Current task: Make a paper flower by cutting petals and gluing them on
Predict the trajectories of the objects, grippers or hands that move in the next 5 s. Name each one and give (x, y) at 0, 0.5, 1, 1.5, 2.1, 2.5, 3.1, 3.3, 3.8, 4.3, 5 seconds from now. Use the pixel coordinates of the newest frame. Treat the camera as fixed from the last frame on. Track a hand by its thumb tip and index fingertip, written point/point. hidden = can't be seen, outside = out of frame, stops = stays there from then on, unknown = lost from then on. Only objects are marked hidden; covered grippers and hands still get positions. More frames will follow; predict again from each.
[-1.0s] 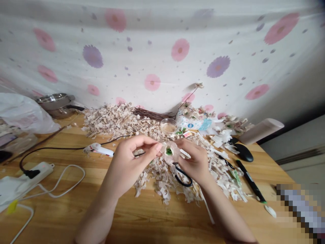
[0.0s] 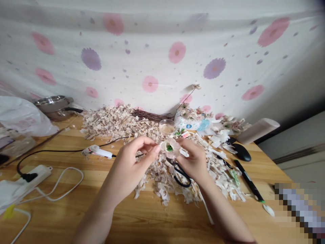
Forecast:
left hand: (159, 147)/(158, 148) (157, 147)/(158, 147) (159, 146)/(159, 144) (159, 146)/(160, 143) (160, 146)/(162, 145) (163, 148)/(164, 148) (165, 147)/(166, 143) (165, 148)/(166, 143) (164, 147)/(165, 142) (164, 144)/(163, 143) (163, 144)/(163, 140)
right hand: (172, 149)/(172, 151) (170, 149)/(169, 153) (171, 148)/(167, 151) (172, 149)/(168, 152) (173, 149)/(168, 152) (177, 149)/(170, 149) (180, 144)/(175, 147) (180, 144)/(174, 146) (177, 144)/(173, 147) stops

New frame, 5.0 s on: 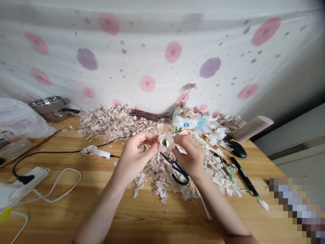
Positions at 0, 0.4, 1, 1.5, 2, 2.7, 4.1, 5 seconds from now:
pale flower with green center on a thin stem: (166, 142) (166, 142) (167, 144) (168, 146) (169, 148) (175, 168) (171, 143) (166, 142)
left hand: (159, 143)/(160, 139) (160, 142)/(160, 140) (158, 142)/(158, 146) (160, 144)/(161, 141) (161, 148)/(162, 143) (165, 161)/(171, 164) (160, 146)/(160, 150) (158, 144)/(160, 151)
right hand: (173, 142)/(168, 144) (174, 142)/(170, 144) (174, 142)/(169, 143) (179, 141)/(174, 138) (179, 145)/(173, 140) (186, 159)/(175, 152) (171, 148)/(172, 151) (172, 145)/(170, 148)

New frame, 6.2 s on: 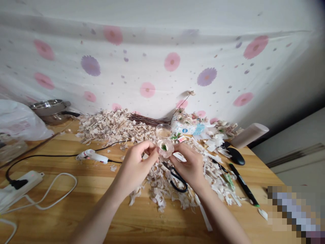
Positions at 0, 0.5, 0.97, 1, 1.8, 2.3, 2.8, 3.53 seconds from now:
pale flower with green center on a thin stem: (165, 148) (165, 166) (169, 175) (169, 175) (172, 177) (171, 153) (171, 160) (166, 160)
left hand: (159, 149)/(157, 159) (157, 147)/(160, 143) (159, 152)/(160, 151) (158, 152)/(160, 152) (158, 154)/(158, 154) (157, 158)/(154, 157) (158, 157)/(159, 161) (160, 159)/(168, 157)
right hand: (169, 152)/(169, 156) (164, 162)/(168, 160) (164, 165)/(166, 165) (164, 165)/(166, 165) (166, 165)/(168, 164) (172, 156)/(170, 158) (171, 156)/(167, 156) (165, 155)/(166, 158)

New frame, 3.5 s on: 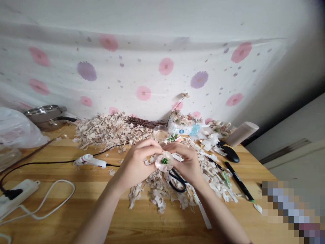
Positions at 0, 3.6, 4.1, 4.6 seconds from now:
pale flower with green center on a thin stem: (164, 161) (125, 220) stops
beige papery husk piece: hidden hidden (134, 126) (133, 133)
right hand: (162, 156)/(163, 158) (127, 130)/(128, 126) (135, 127)/(136, 125) (136, 130)/(136, 132)

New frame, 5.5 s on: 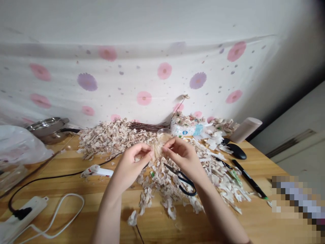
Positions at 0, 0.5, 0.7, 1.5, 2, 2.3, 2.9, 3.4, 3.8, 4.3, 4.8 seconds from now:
left hand: (155, 152)/(153, 154) (149, 146)/(148, 148) (144, 143)/(142, 143) (158, 152)/(154, 145) (159, 151)/(158, 153) (152, 145)/(148, 150) (150, 144)/(145, 149) (154, 148)/(151, 148) (124, 124)/(122, 123) (148, 141)/(146, 139) (155, 138)/(152, 135)
right hand: (163, 148)/(166, 150) (168, 146)/(170, 147) (167, 147)/(164, 144) (161, 147)/(163, 150) (159, 151)/(160, 151) (161, 155)/(162, 153) (163, 148)/(164, 155) (161, 150)/(159, 145) (169, 145)/(165, 144) (186, 141)/(181, 147) (203, 142)/(196, 149)

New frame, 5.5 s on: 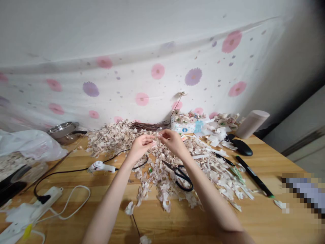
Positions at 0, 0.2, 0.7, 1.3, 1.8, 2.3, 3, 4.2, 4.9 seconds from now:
black-handled scissors: (179, 175) (179, 175) (179, 175) (179, 173) (185, 157) (155, 153) (144, 160) (151, 161) (157, 165)
small white petal piece: (155, 138) (159, 137) (155, 141) (136, 138) (132, 139) (132, 137) (136, 138) (136, 143) (137, 148)
left hand: (155, 140)/(155, 138) (146, 134)/(146, 133) (155, 143)/(154, 146) (136, 141)/(137, 143) (132, 142)/(133, 141) (132, 139)/(133, 141) (137, 140)/(135, 143) (139, 145)/(138, 149) (139, 151)/(138, 154)
right hand: (158, 136)/(158, 137) (159, 134)/(160, 138) (161, 138)/(158, 139) (183, 179)/(181, 173) (183, 161)/(187, 155) (156, 158)/(145, 156) (139, 163)/(139, 167) (141, 166)/(153, 170) (148, 169)/(162, 175)

